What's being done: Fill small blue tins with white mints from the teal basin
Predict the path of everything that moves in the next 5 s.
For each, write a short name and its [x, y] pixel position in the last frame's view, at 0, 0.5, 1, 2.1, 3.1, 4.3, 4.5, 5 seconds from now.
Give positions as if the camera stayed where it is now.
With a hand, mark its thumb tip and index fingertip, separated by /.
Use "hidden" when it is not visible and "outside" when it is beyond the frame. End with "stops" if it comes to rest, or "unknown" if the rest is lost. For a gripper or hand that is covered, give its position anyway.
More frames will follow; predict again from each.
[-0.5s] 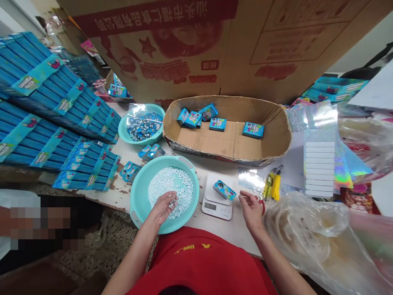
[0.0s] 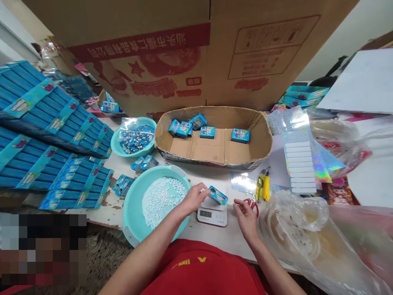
small blue mint tin: [217, 195] [217, 195] [217, 195] [217, 195] [217, 195] [215, 195] [200, 199] [183, 203]
left hand: [210, 190]/[208, 194] [212, 188]/[211, 189] [163, 213]/[162, 218] [163, 217]/[165, 214] [162, 216]/[165, 216] [166, 211]/[169, 211] [158, 201]/[169, 198] [163, 198]/[167, 196]
right hand: [234, 204]/[234, 201] [235, 205]/[234, 203] [234, 205]/[234, 203] [228, 207]/[230, 197] [226, 211]/[226, 201] [216, 202]/[221, 196] [203, 205]/[203, 196] [185, 207]/[184, 198]

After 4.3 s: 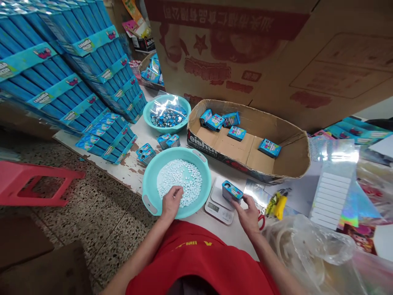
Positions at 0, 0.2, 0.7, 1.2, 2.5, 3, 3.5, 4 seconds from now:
small blue mint tin: [232, 192] [224, 190] [207, 187] [234, 191] [233, 192] [239, 180] [179, 191] [195, 185]
left hand: [183, 189]/[184, 190] [183, 177]/[190, 178] [187, 177]/[190, 176] [177, 195]/[174, 186] [180, 198]/[177, 193] [179, 194]/[174, 181] [173, 195]/[176, 182] [169, 206]/[173, 207]
right hand: [233, 199]/[237, 195] [226, 196]/[229, 188] [209, 191]/[209, 183] [234, 196]/[239, 191] unknown

